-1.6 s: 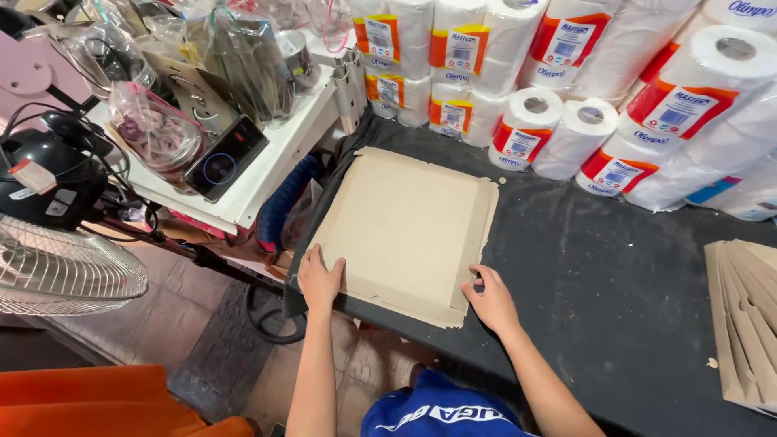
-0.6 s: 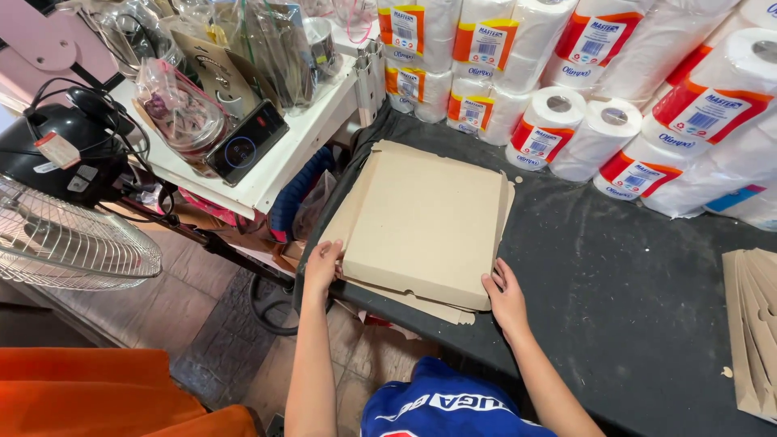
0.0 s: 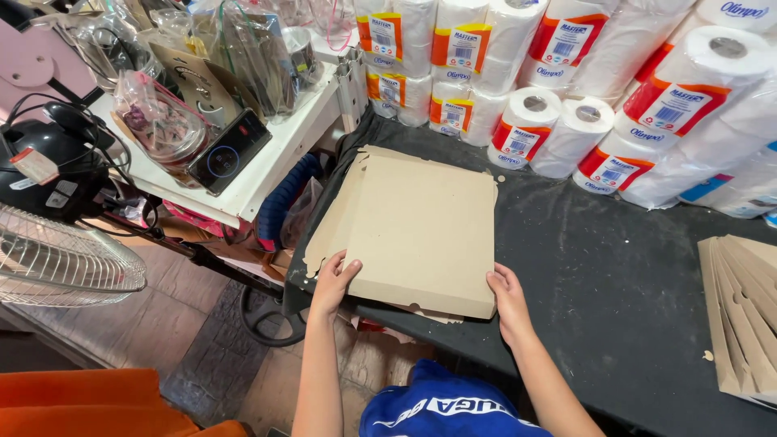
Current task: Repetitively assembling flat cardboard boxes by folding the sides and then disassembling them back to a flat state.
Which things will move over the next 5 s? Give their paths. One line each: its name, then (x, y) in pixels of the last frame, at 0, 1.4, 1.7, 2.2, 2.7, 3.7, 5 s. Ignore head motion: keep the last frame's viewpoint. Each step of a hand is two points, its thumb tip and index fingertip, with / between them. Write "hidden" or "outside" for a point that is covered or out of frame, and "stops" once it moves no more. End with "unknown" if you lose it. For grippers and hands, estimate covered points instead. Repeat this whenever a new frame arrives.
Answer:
brown cardboard box tray: (421, 233) (600, 299) (595, 314) (575, 289) (568, 293) (563, 282) (562, 284)
left hand: (356, 261)/(352, 249) (515, 290)/(500, 231) (524, 317)/(506, 259) (510, 321)/(485, 259) (493, 310)/(497, 295) (545, 353)/(545, 350) (529, 361)/(537, 353)
right hand: (490, 273)/(494, 263) (690, 331)/(725, 313) (675, 339)/(687, 327) (627, 377)/(672, 327) (633, 397)/(633, 391) (633, 377)/(625, 371) (641, 371)/(653, 355)

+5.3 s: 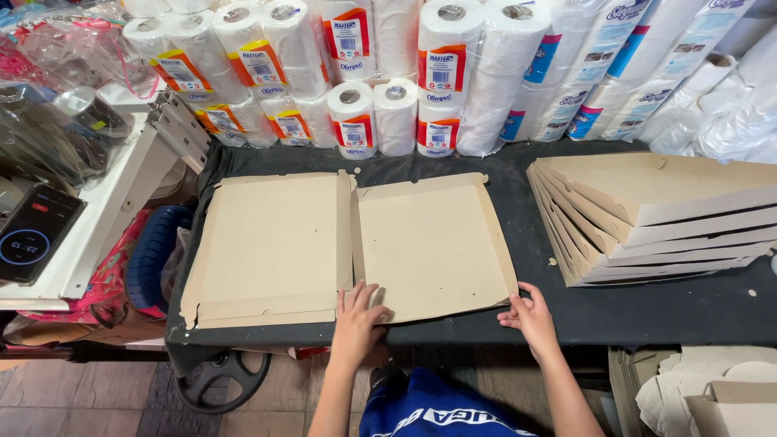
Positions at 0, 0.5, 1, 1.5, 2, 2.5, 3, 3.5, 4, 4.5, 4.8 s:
brown cardboard box tray: (432, 250) (430, 253) (416, 248) (422, 238) (424, 239) (422, 238) (437, 245) (439, 255) (420, 246) (435, 239) (437, 234)
left hand: (384, 329)/(389, 318) (388, 340)/(389, 334) (450, 343)/(448, 344) (472, 316)/(472, 314) (473, 315)/(475, 314) (478, 313)/(479, 307) (420, 319)/(424, 305) (390, 332)/(385, 331) (428, 339)/(434, 339) (465, 329)/(469, 328) (470, 317)/(470, 311)
right hand: (512, 293)/(514, 283) (522, 286)/(520, 279) (485, 287)/(492, 267) (486, 308)/(500, 279) (494, 308)/(499, 285) (475, 305)/(495, 279) (519, 295)/(522, 284) (532, 280)/(518, 271) (481, 289)/(496, 266) (478, 317)/(471, 298) (482, 311)/(478, 295)

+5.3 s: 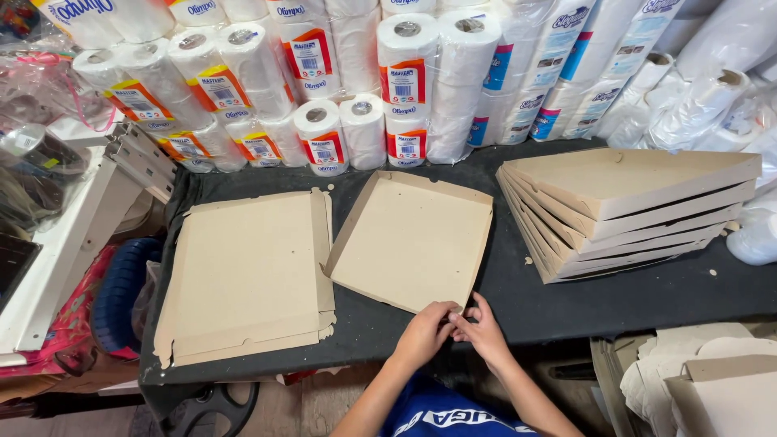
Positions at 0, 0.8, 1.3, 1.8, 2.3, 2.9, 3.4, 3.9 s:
brown cardboard box tray: (413, 243) (425, 247) (424, 256) (408, 249) (412, 243) stops
left hand: (452, 324)/(457, 307) (399, 319)/(397, 310) (395, 336)/(386, 337) (443, 341)/(429, 336) (450, 321)/(451, 321) (458, 312)/(456, 313) (458, 314)/(460, 308) (450, 310)/(454, 308)
right hand: (452, 314)/(468, 290) (502, 288)/(494, 285) (521, 270)/(509, 269) (461, 295)/(480, 265) (454, 317)/(471, 282) (472, 310)/(474, 289) (460, 308)/(483, 282) (457, 309)/(478, 282)

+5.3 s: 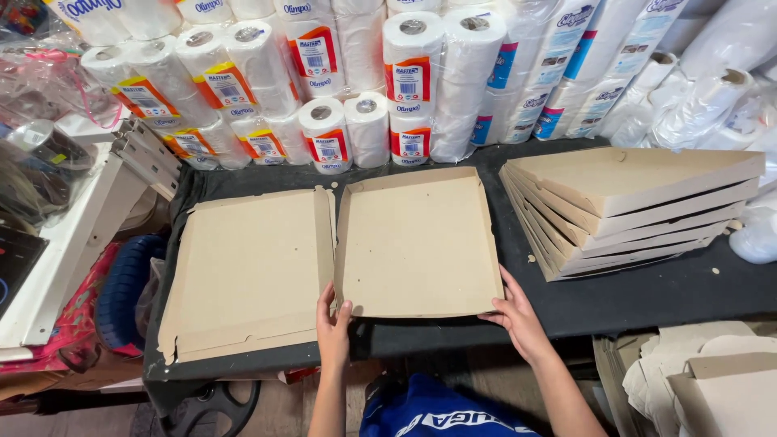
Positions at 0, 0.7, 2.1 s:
brown cardboard box tray: (416, 245) (531, 208) (659, 159)
left hand: (346, 302)/(332, 284) (417, 274)/(407, 244) (596, 207)/(595, 176)
right hand: (494, 299)/(498, 267) (664, 294)/(661, 258) outside

